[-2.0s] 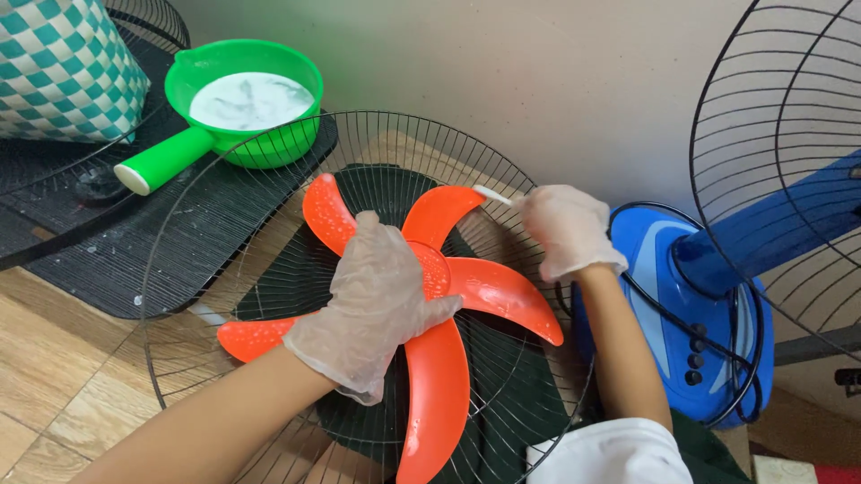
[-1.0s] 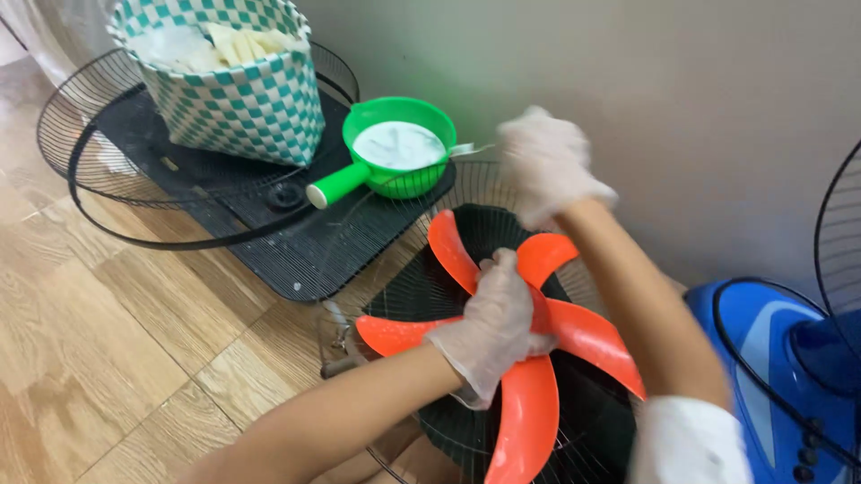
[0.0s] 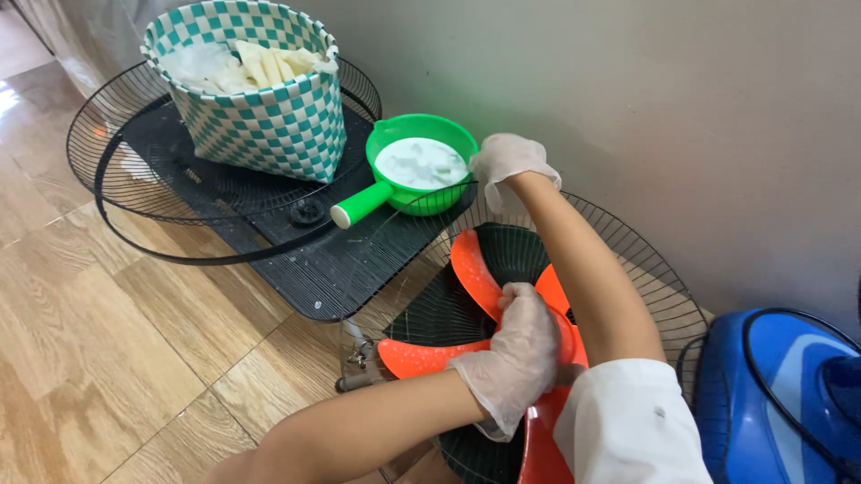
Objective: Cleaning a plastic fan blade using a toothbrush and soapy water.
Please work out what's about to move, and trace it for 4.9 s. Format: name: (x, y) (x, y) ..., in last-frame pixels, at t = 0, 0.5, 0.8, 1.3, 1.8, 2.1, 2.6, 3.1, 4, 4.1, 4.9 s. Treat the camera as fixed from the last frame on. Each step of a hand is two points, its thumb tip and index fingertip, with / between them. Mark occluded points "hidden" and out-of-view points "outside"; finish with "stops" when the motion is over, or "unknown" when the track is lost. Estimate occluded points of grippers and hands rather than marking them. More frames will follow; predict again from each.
white toothbrush: (470, 172) (552, 188) (628, 285) (626, 294) (603, 292) (596, 289) (578, 296) (580, 306) (584, 302) (578, 305) (589, 325)
right hand: (471, 162)/(487, 163) (566, 189)/(579, 218) (641, 286)/(645, 311) (636, 318)/(640, 327) (620, 310)/(618, 318) (612, 315)/(606, 308) (593, 302)/(598, 308) (600, 305)/(606, 314) (592, 305)/(596, 316) (590, 306)/(594, 313) (601, 317)/(607, 325)

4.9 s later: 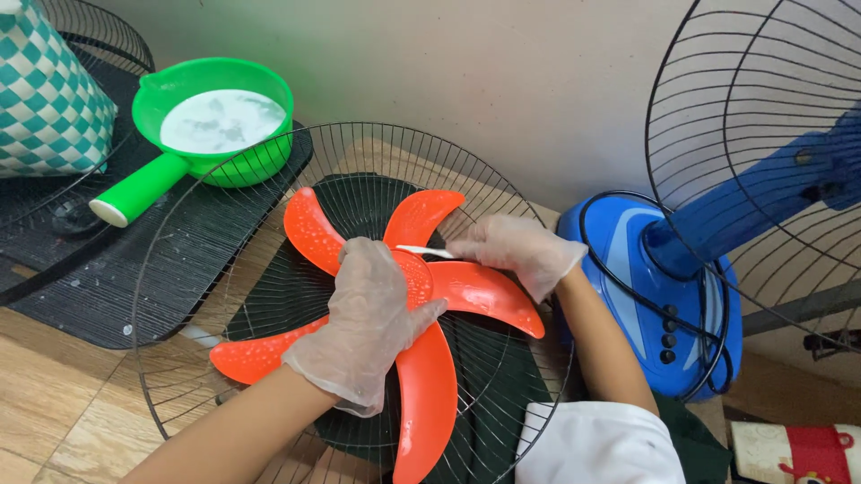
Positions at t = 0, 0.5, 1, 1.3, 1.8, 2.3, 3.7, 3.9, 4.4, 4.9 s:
white toothbrush: (444, 253) (456, 244) (454, 243) (454, 233) (456, 238) (468, 230) (500, 187) (504, 183) (517, 182) (515, 186)
left hand: (439, 308)/(361, 277) (439, 308)/(361, 281) (439, 308)/(364, 281) (437, 306)/(362, 282) (435, 303)/(359, 282) (435, 304)/(358, 285) (323, 342)/(350, 260) (325, 336)/(364, 249) (384, 325)/(398, 277) (374, 325)/(403, 266)
right hand: (451, 242)/(462, 248) (464, 235)/(482, 244) (460, 236)/(479, 247) (474, 241)/(479, 241) (497, 237)/(493, 219) (509, 245)/(495, 228) (513, 183)/(535, 208) (517, 180)/(541, 208) (537, 177)/(553, 214) (535, 180)/(552, 213)

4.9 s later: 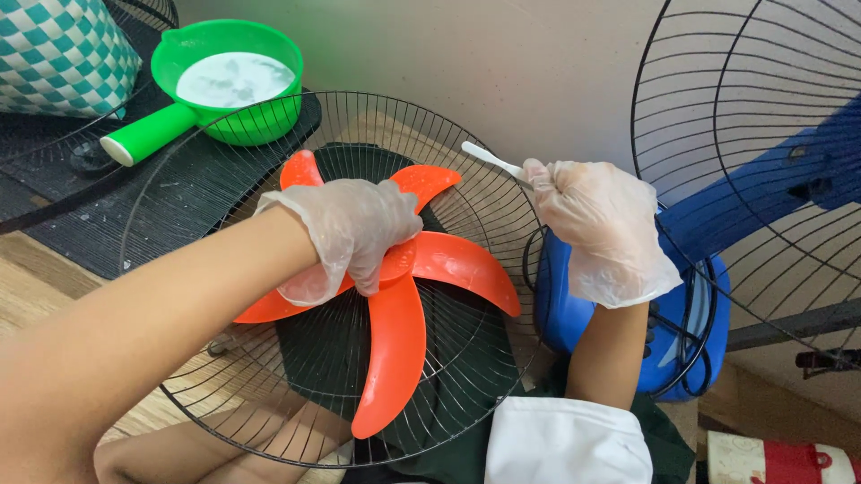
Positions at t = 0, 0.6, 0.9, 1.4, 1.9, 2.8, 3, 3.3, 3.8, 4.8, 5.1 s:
orange five-blade fan propeller: (385, 249) (385, 250) (385, 253) (375, 241) (361, 245) (382, 249) (376, 249) (365, 249) stops
white toothbrush: (511, 169) (508, 171) (513, 170) (515, 172) (505, 176) (454, 185) (432, 198) (432, 187) (412, 201) (449, 199) (415, 132)
left hand: (360, 292)/(396, 240) (362, 303)/(395, 240) (371, 308)/(388, 240) (399, 287)/(365, 210) (397, 274)/(341, 211) (424, 285)/(355, 221) (411, 284)/(342, 186) (394, 288)/(342, 200) (394, 293)/(339, 222) (387, 290)/(340, 227) (391, 282)/(350, 220)
right hand: (531, 163)/(547, 200) (528, 163)/(541, 196) (533, 161)/(549, 200) (534, 165)/(550, 200) (520, 168)/(541, 199) (459, 194)/(471, 207) (457, 222)/(453, 214) (445, 196)/(449, 205) (427, 197)/(443, 209) (471, 194)/(479, 202) (436, 132)/(452, 155)

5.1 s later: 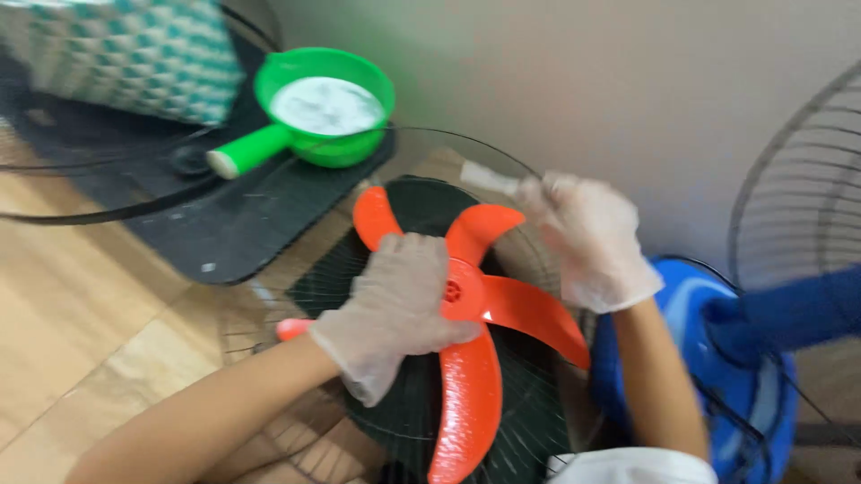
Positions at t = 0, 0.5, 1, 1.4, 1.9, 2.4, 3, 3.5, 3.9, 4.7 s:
white toothbrush: (509, 186) (353, 118) (351, 88) (381, 124) (514, 194) (502, 249) (522, 241) (511, 251) (509, 237) (493, 228)
left hand: (471, 332)/(436, 264) (467, 339)/(455, 270) (470, 331)/(442, 270) (469, 335)/(431, 271) (462, 334)/(427, 264) (460, 337)/(426, 264) (460, 334)/(428, 259) (461, 335)/(426, 257) (460, 337)/(425, 265) (461, 337)/(423, 264)
right hand: (531, 189)/(541, 212) (366, 114)/(366, 114) (362, 83)/(377, 84) (388, 121)/(403, 121) (553, 262)/(538, 233) (514, 253)/(520, 282) (531, 258)/(521, 256) (518, 261)/(524, 272) (524, 240)/(532, 261) (498, 238)/(510, 250)

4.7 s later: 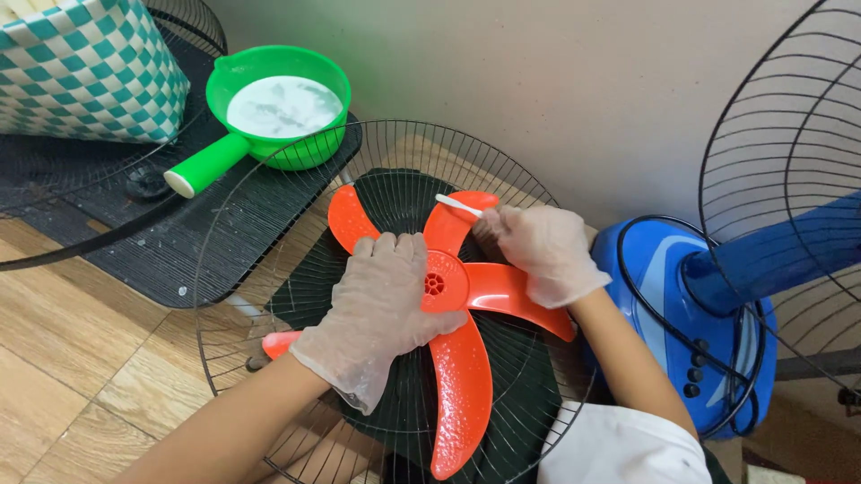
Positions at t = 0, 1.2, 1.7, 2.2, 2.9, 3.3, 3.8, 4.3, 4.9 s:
white toothbrush: (476, 212) (463, 244) (468, 250) (492, 241) (498, 224) (468, 248) (480, 213) (463, 240) (468, 227)
left hand: (457, 326)/(411, 258) (458, 327)/(411, 255) (457, 329)/(410, 232) (458, 327)/(408, 245) (456, 325)/(406, 235) (456, 326)/(407, 232) (455, 323)/(410, 256) stops
right hand: (482, 222)/(496, 232) (481, 244)/(486, 244) (482, 243)/(494, 248) (523, 238)/(512, 234) (507, 230)/(520, 237) (481, 246)/(494, 254) (493, 215)/(511, 235) (479, 239)/(486, 246) (479, 235)/(490, 247)

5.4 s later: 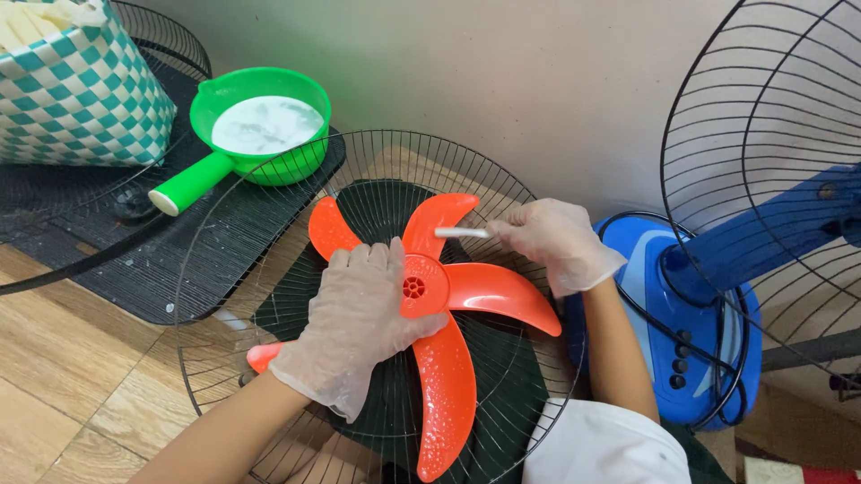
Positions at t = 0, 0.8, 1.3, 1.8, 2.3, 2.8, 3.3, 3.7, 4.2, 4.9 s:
orange five-blade fan propeller: (413, 288) (420, 288) (419, 285) (427, 263) (419, 259) (411, 256) (408, 270) stops
white toothbrush: (480, 233) (522, 199) (525, 198) (526, 199) (525, 200) (520, 201) (511, 200) (555, 198) (613, 283) (743, 417)
dark green cloth: (693, 458) (693, 458) (693, 458) (693, 458) (693, 458) (693, 458) (693, 458) (693, 458) (693, 458) outside
left hand: (437, 326)/(389, 234) (417, 349)/(412, 238) (405, 341)/(424, 265) (450, 314)/(406, 240) (465, 289)/(404, 254) (454, 284)/(394, 232) (452, 461)/(368, 330) outside outside outside
right hand: (490, 234)/(508, 243) (540, 194)/(552, 210) (545, 191)/(555, 210) (548, 195)/(558, 214) (542, 193)/(558, 220) (532, 194)/(553, 222) (527, 192)/(544, 208) (576, 193)/(602, 213) (649, 280)/(640, 297) (812, 479)/(766, 439)

